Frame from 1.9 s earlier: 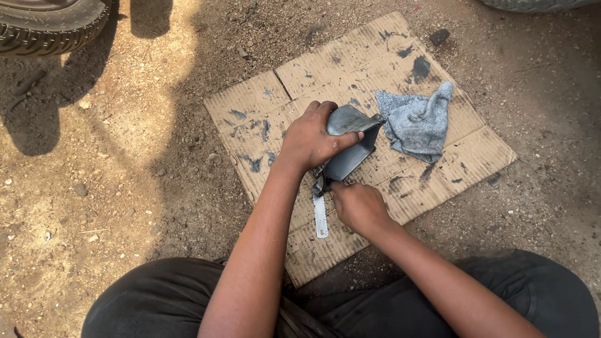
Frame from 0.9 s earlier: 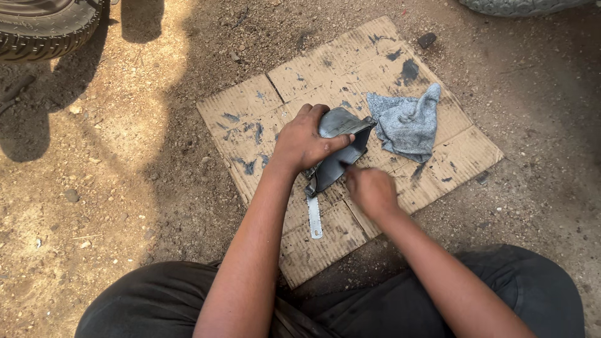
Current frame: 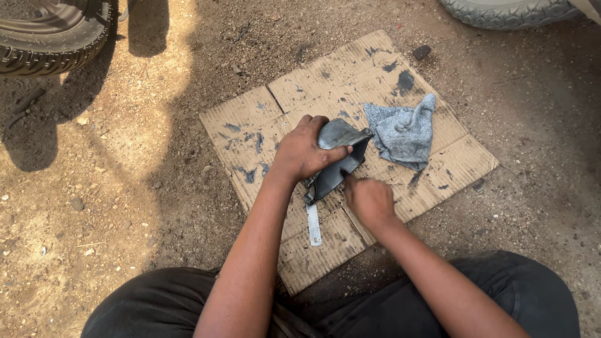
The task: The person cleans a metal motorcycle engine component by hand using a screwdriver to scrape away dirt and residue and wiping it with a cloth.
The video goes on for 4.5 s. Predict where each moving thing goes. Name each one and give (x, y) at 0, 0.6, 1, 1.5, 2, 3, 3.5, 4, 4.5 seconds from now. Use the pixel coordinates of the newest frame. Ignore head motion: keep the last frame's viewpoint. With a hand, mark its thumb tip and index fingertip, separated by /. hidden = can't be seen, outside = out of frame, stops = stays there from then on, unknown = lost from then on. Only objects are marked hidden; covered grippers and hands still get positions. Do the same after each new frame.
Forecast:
small thin scraping tool: (345, 174) (346, 168) (336, 181) (355, 157) (322, 188) hidden hidden hidden hidden
right hand: (351, 184)/(347, 182) (349, 183)/(349, 179) (347, 189)/(344, 186) (366, 174)/(359, 169) (330, 192)/(331, 192) (327, 189)/(329, 191) (346, 171)/(345, 171) (329, 188)/(329, 190) (352, 169)/(349, 169)

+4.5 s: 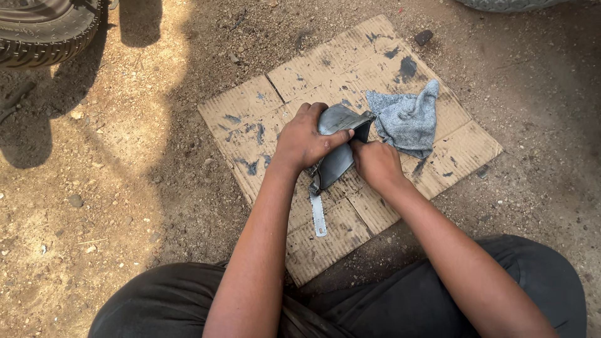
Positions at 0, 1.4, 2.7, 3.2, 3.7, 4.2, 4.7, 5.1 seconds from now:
dark grey metal engine cover: (339, 144) (345, 145) (352, 157) (353, 166) (354, 163) (346, 155) stops
small thin scraping tool: hidden (323, 175) (351, 164) (355, 174) (364, 159) (355, 161) (334, 177) (328, 180)
left hand: (350, 140)/(323, 109) (352, 141)/(326, 106) (356, 146)/(355, 119) (357, 157)/(363, 135) (355, 149)/(358, 127) (349, 143)/(351, 122) stops
right hand: (355, 160)/(351, 160) (335, 178)/(332, 176) (360, 176)/(350, 166) (366, 183)/(355, 175) (367, 173)/(362, 163) (358, 173)/(355, 167) (344, 189)/(340, 182) (341, 187)/(336, 181)

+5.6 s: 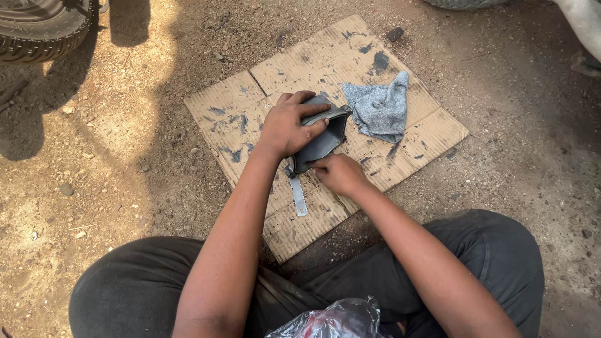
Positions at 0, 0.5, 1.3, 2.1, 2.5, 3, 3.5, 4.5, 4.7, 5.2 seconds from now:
small thin scraping tool: (309, 164) (339, 137) (330, 144) (338, 131) (342, 141) (331, 153) (331, 147) (328, 157) (332, 151) (321, 158)
right hand: (317, 174)/(314, 168) (344, 147)/(341, 143) (332, 154)/(328, 152) (347, 134)/(342, 137) (347, 135)/(340, 146) (331, 155)/(335, 164) (330, 148)/(344, 161) (328, 156)/(341, 169) (331, 154)/(343, 167) (322, 156)/(338, 168)

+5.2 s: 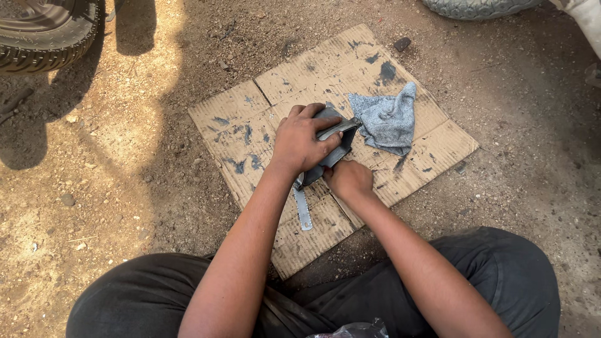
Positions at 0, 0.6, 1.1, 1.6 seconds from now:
small thin scraping tool: (327, 170) (327, 166) (338, 155) (331, 167)
right hand: (328, 167)/(344, 180) (329, 165)/(342, 174) (335, 159)/(346, 167) (332, 168)/(342, 175)

